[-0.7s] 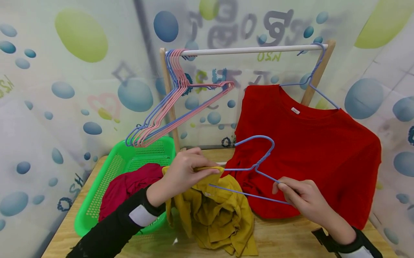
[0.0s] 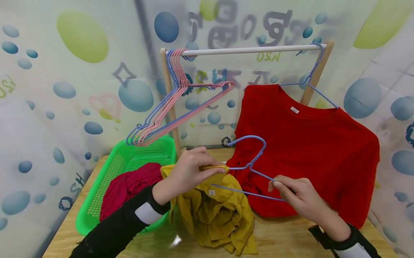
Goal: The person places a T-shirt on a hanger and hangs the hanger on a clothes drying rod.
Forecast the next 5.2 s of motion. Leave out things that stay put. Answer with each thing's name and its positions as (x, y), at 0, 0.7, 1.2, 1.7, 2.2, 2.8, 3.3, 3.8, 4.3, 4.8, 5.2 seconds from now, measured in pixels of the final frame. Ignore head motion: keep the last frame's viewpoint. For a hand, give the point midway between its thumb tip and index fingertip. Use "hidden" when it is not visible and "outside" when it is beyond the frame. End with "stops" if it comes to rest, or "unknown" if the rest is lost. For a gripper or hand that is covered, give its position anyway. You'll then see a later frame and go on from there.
blue wire hanger: (250, 166) (246, 166) (242, 164) (239, 161) (227, 144) (207, 134) (191, 131) (185, 144) (188, 148) (190, 154) (196, 159)
yellow printed T-shirt: (215, 209) (217, 209) (216, 208) (217, 207) (215, 204) (214, 199) (221, 196) (227, 191) (233, 189) (236, 189) (239, 190)
left hand: (229, 170) (233, 170) (235, 169) (231, 168) (219, 155) (204, 148) (191, 148) (187, 160) (186, 167) (190, 170) (194, 175)
right hand: (279, 188) (274, 189) (271, 187) (266, 182) (279, 184) (251, 187) (277, 168) (299, 158) (311, 154) (320, 150) (324, 152)

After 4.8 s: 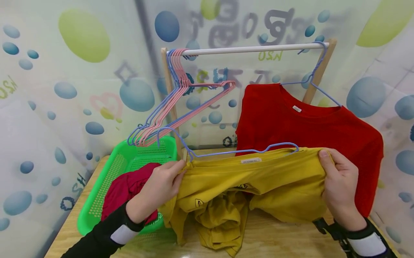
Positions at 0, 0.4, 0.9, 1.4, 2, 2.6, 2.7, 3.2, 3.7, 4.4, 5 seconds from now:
blue wire hanger: (191, 154) (197, 160) (208, 163) (212, 161) (216, 160) (221, 160) (223, 160) (227, 163) (230, 164) (233, 164) (237, 164)
yellow printed T-shirt: (238, 190) (241, 191) (239, 194) (234, 200) (232, 204) (233, 207) (233, 207) (233, 210) (234, 211) stops
left hand: (191, 170) (195, 175) (203, 177) (207, 174) (211, 173) (215, 171) (216, 172) (220, 174) (221, 174) (224, 174) (228, 175)
right hand: (323, 151) (327, 152) (314, 156) (297, 160) (287, 170) (283, 173) (282, 174) (276, 176) (268, 175) (262, 172) (259, 172)

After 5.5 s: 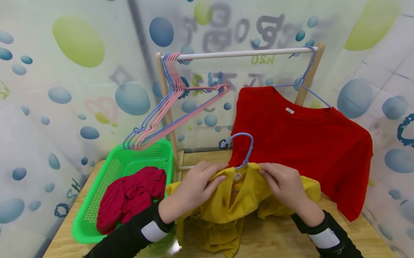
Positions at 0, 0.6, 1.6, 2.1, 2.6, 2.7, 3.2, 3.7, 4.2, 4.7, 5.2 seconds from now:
blue wire hanger: (246, 163) (255, 160) (263, 157) (254, 159) (243, 162) (239, 159) (226, 153) (221, 151) (229, 157) (237, 161) (261, 150)
yellow printed T-shirt: (235, 208) (236, 206) (232, 205) (229, 208) (229, 214) (228, 213) (230, 210) (229, 208) (233, 210) (234, 211) (238, 202)
left hand: (231, 172) (188, 202) (194, 175) (205, 179) (207, 179) (204, 178) (195, 175) (192, 173) (197, 176) (203, 177) (188, 174)
right hand: (262, 171) (270, 170) (276, 168) (268, 169) (263, 174) (266, 174) (293, 172) (316, 165) (313, 170) (281, 183) (297, 172)

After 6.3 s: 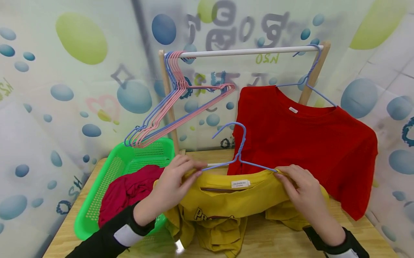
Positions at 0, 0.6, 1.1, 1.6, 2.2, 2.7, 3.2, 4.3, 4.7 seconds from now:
blue wire hanger: (238, 157) (226, 153) (226, 156) (233, 158) (244, 151) (266, 134) (287, 113) (309, 75) (295, 70)
yellow printed T-shirt: (237, 208) (232, 205) (233, 208) (235, 211) (239, 205) (247, 188) (260, 173) (270, 144) (267, 143)
left hand: (209, 170) (199, 168) (198, 168) (204, 168) (211, 172) (216, 183) (218, 190) (213, 187) (212, 188)
right hand: (281, 175) (298, 176) (312, 179) (286, 190) (298, 185) (313, 176) (323, 162) (337, 121) (328, 112)

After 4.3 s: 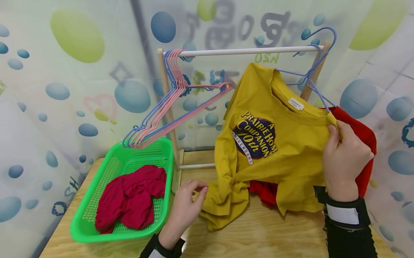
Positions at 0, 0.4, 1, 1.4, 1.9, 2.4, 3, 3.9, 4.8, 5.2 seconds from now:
blue wire hanger: (309, 75) (296, 70) (287, 82) stops
yellow printed T-shirt: (270, 145) (268, 144) (270, 151) (281, 154) stops
pink wire hanger: hidden hidden hidden hidden hidden (184, 86) (185, 87) (192, 88) (223, 117) (232, 144)
left hand: (213, 188) (212, 188) (209, 187) (200, 183) (186, 179) (179, 178) stops
right hand: (338, 121) (329, 112) (322, 117) (300, 110) (216, 113) (177, 118) (169, 114) (180, 103) (215, 142) (233, 170)

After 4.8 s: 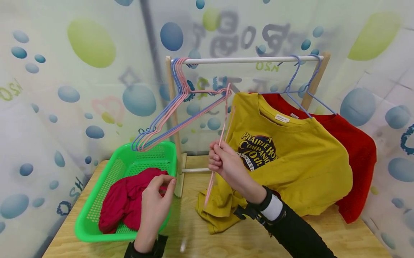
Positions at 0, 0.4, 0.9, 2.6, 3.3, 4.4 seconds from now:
pink wire hanger: (226, 122) (234, 147) (241, 155) (263, 165) (267, 162) (307, 148)
magenta T-shirt: (128, 199) (128, 199) (128, 199) hidden (137, 194) (233, 186)
left hand: (181, 180) (180, 180) (168, 182) unknown
right hand: (217, 145) (234, 172) (249, 183) (278, 179) (282, 178) (316, 168)

